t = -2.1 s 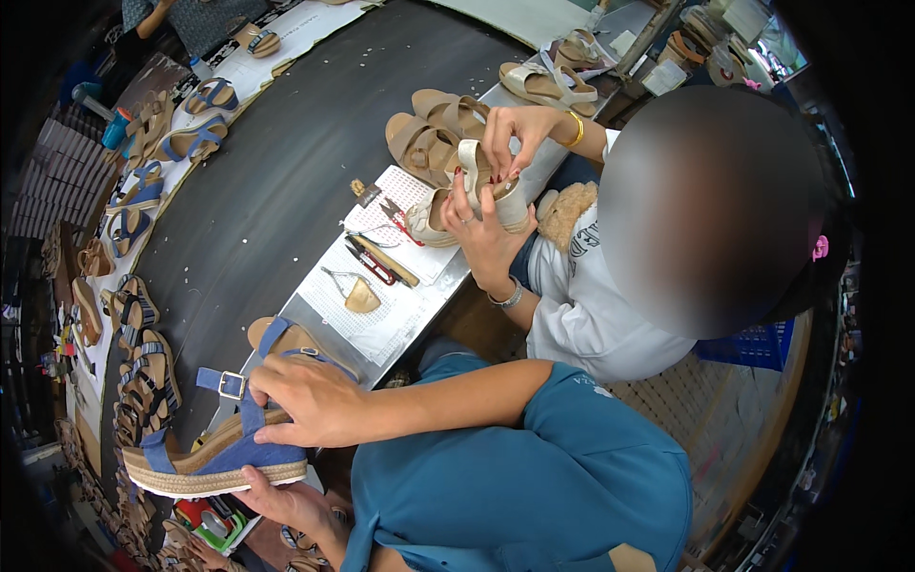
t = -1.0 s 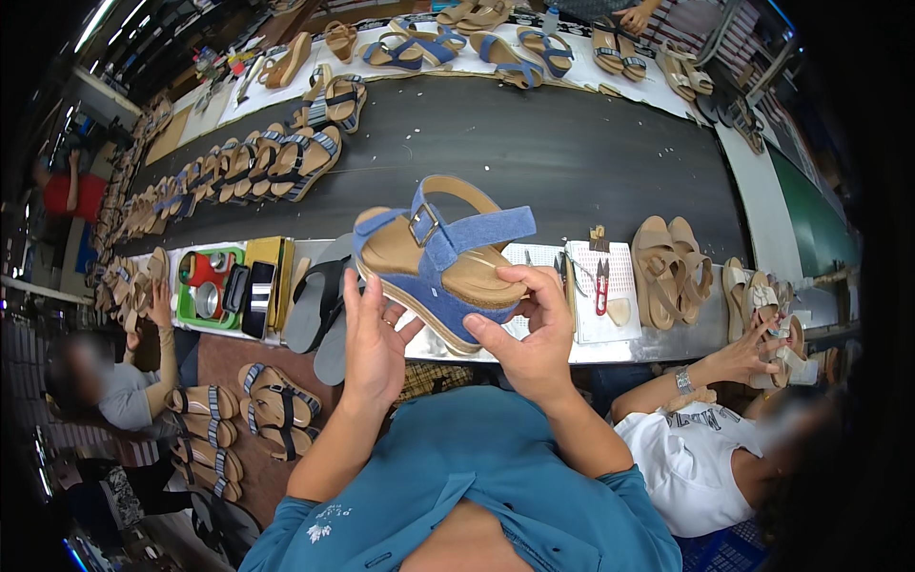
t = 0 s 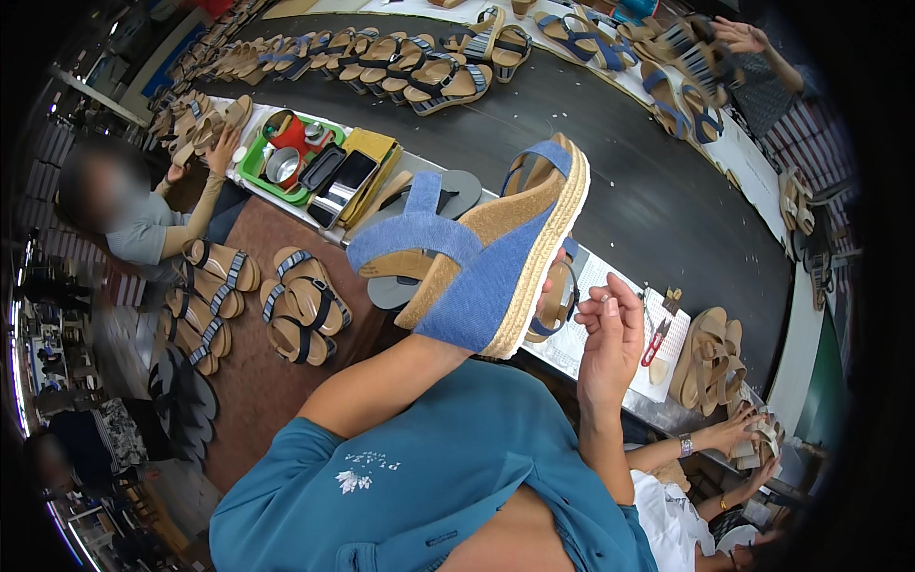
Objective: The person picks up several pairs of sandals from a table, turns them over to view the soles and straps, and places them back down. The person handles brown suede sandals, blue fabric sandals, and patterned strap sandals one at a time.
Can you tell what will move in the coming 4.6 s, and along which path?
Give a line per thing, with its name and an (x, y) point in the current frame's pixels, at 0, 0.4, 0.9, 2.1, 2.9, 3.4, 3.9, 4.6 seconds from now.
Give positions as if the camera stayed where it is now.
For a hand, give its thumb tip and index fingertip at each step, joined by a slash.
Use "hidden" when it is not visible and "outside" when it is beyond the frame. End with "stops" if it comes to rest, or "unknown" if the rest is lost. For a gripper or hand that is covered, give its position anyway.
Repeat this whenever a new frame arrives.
blue fabric wedge sandal: (483, 255) (423, 214) (413, 229) (452, 246) (566, 301) (571, 300) (570, 288) (557, 282)
left hand: (512, 253)/(544, 240) (439, 209)/(513, 196) (385, 209)/(504, 203) (454, 246)/(529, 246) (536, 289)/(514, 207) (558, 312)/(524, 206) (551, 304)/(537, 227) (533, 291)/(513, 216)
right hand: (611, 302)/(607, 274) (556, 309)/(558, 289) (552, 303)/(556, 290) (541, 311)/(542, 302) (625, 254)/(634, 216) (595, 267)/(595, 230) (587, 301)/(608, 235) (560, 309)/(611, 238)

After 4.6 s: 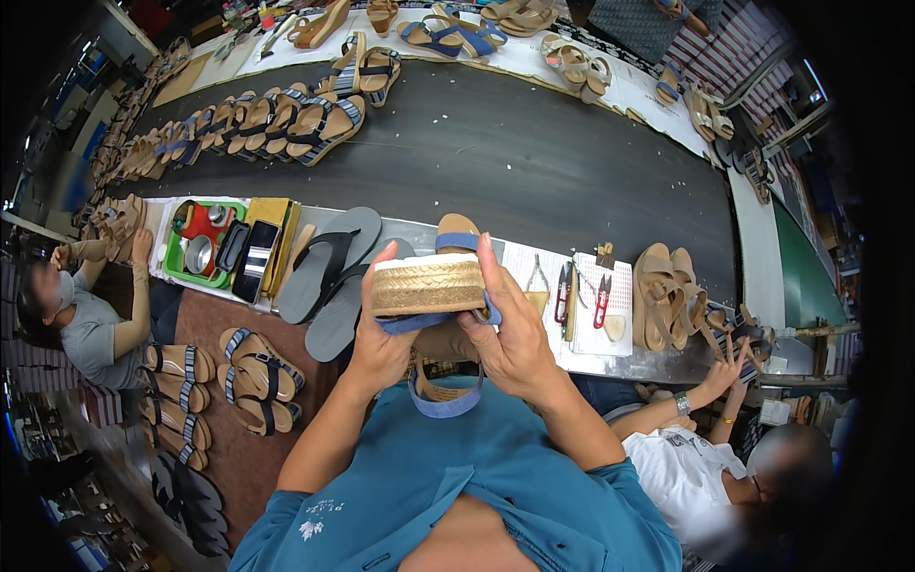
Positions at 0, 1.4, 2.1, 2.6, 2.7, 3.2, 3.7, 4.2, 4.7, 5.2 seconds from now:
blue fabric wedge sandal: (432, 300) (314, 308) (438, 284) (462, 250) (462, 250) (462, 250) (462, 250) (462, 250) hidden hidden
blue fabric wedge sandal: (457, 237) (457, 237) (530, 262) (546, 245) (544, 232) (518, 218) (460, 240) (461, 248) (455, 262) (450, 275)
left hand: (433, 308)/(394, 244) (312, 247)/(362, 217) (428, 267)/(427, 259) (443, 246)/(442, 232) (472, 268)/(480, 241) (459, 309)/(449, 234) (448, 288)/(441, 218) (450, 295)/(442, 226) (436, 290)/(456, 239) (432, 314)/(443, 254)
right hand: (459, 319)/(486, 234) (500, 314)/(532, 279) (549, 289)/(525, 278) (578, 289)/(546, 258) (564, 284)/(554, 245) (521, 296)/(572, 234) (447, 355)/(534, 256) (441, 372)/(543, 272) (440, 384)/(544, 285) (489, 342)/(575, 257)

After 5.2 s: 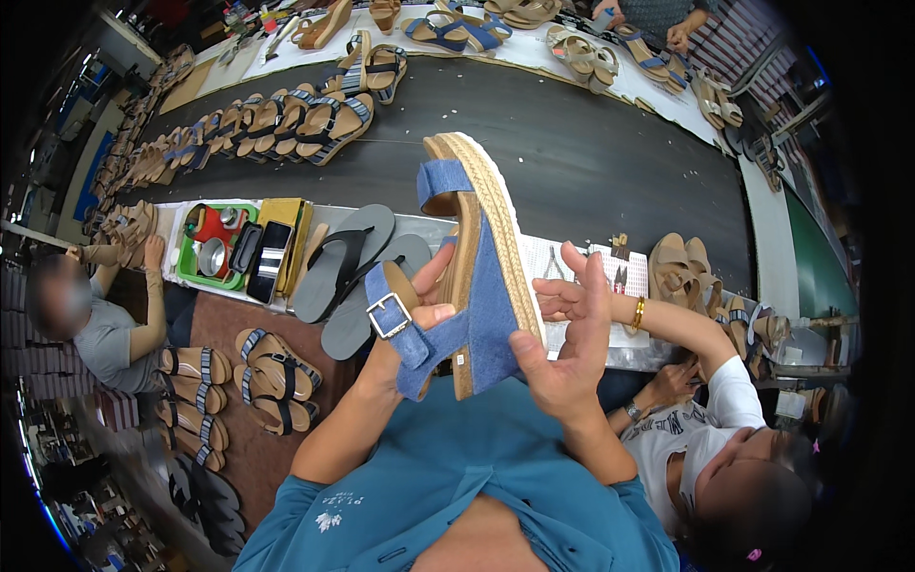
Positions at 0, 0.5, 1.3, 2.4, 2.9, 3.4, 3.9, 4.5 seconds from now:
blue fabric wedge sandal: hidden hidden hidden (459, 265) (382, 231) (324, 35) outside outside
blue fabric wedge sandal: (465, 272) (469, 298) (466, 285) (504, 289) (429, 194) (353, 22) outside outside
left hand: (448, 311)/(457, 251) (442, 361)/(454, 275) (462, 367)/(443, 260) (492, 312)/(470, 307) (394, 188)/(401, 183) (327, 15)/(321, 18) outside (488, 3)/outside
right hand: (506, 338)/(590, 250) (546, 309)/(544, 285) (519, 319)/(545, 259) (516, 293)/(517, 286) (493, 261)/(499, 251) (459, 261)/(466, 235) (457, 273)/(465, 251) (459, 261)/(463, 244)

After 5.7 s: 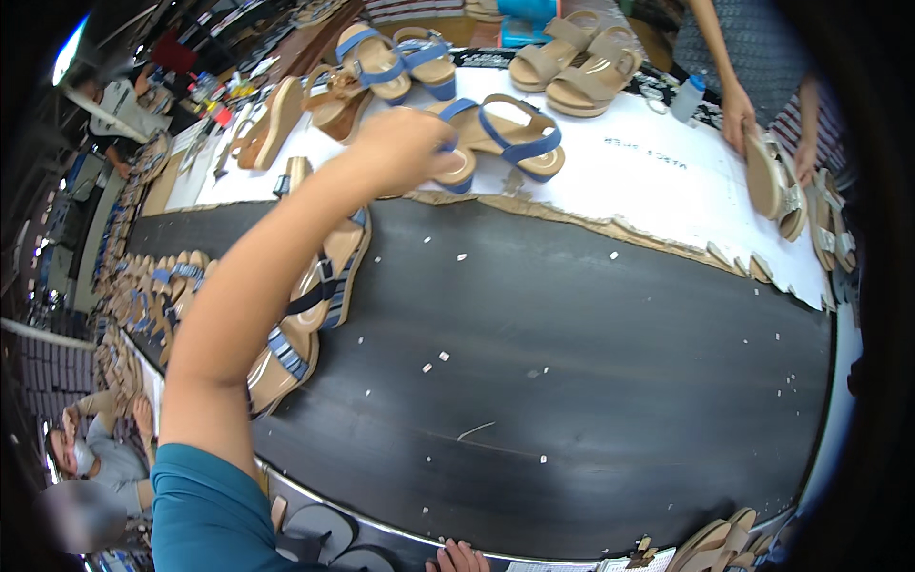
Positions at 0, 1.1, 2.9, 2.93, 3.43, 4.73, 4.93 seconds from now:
striped strap wedge sandal: (337, 265) (334, 392) outside outside hidden outside hidden
striped strap wedge sandal: (293, 183) (246, 323) outside stops
left hand: (454, 165)/(441, 142) (230, 320)/(215, 331) outside outside unknown
right hand: (430, 565)/(441, 551) (436, 553)/(456, 533) outside outside outside outside outside

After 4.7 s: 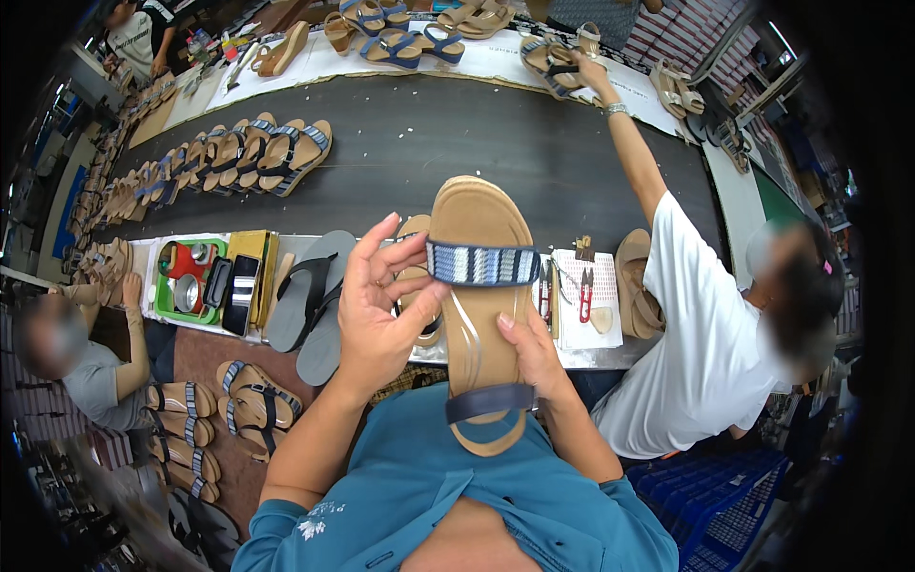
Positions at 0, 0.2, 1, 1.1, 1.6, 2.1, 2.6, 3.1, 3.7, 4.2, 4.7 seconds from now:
striped strap wedge sandal: (483, 307) (487, 299) (482, 331) (485, 319) (457, 317) (469, 287) (450, 276) (450, 276) (450, 276) (477, 280) (487, 262)
left hand: (442, 291)/(396, 218) (430, 306)/(412, 238) (447, 344)/(414, 259) (455, 347)/(425, 260) (479, 345)/(449, 253) (387, 245)/(399, 232) (410, 302)/(391, 285) (393, 318)/(361, 278) (388, 316)/(386, 292) (425, 311)/(420, 308) (375, 319)/(416, 300)
right hand: (496, 317)/(484, 279) (495, 320)/(501, 269) (498, 391)/(522, 265) (523, 370)/(517, 262) (558, 326)/(518, 258) (499, 309)/(464, 301) (509, 278)/(524, 259) (464, 300)/(466, 245) (512, 292)/(512, 286) (478, 304)/(480, 300) (553, 317)/(508, 300)

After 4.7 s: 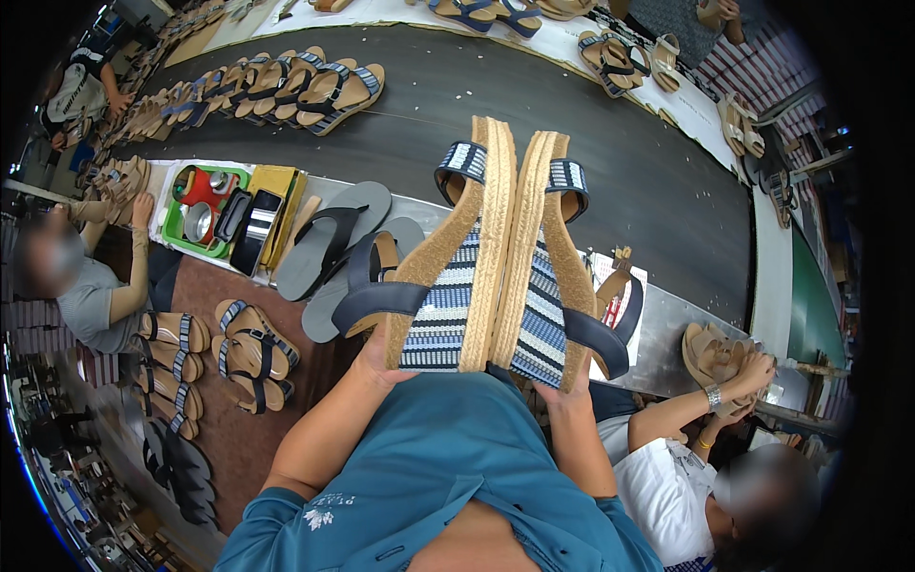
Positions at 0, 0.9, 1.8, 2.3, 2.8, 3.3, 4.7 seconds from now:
striped strap wedge sandal: (555, 265) (587, 287) (547, 295) (487, 281) stops
striped strap wedge sandal: (450, 255) (470, 259) (461, 268) (443, 281) (454, 276) (464, 262) (456, 271)
left hand: (402, 290)/(449, 277) (390, 307)/(446, 298) (392, 294)/(453, 286) (406, 288)/(439, 291) (400, 308)/(412, 313) (449, 306)/(430, 254) (427, 273)/(421, 242)
right hand: (587, 328)/(544, 298) (588, 335)/(550, 306) (593, 337)/(555, 309) (552, 314)/(556, 277) (458, 307)/(464, 264) (489, 269)/(491, 244) (513, 318)/(511, 290)

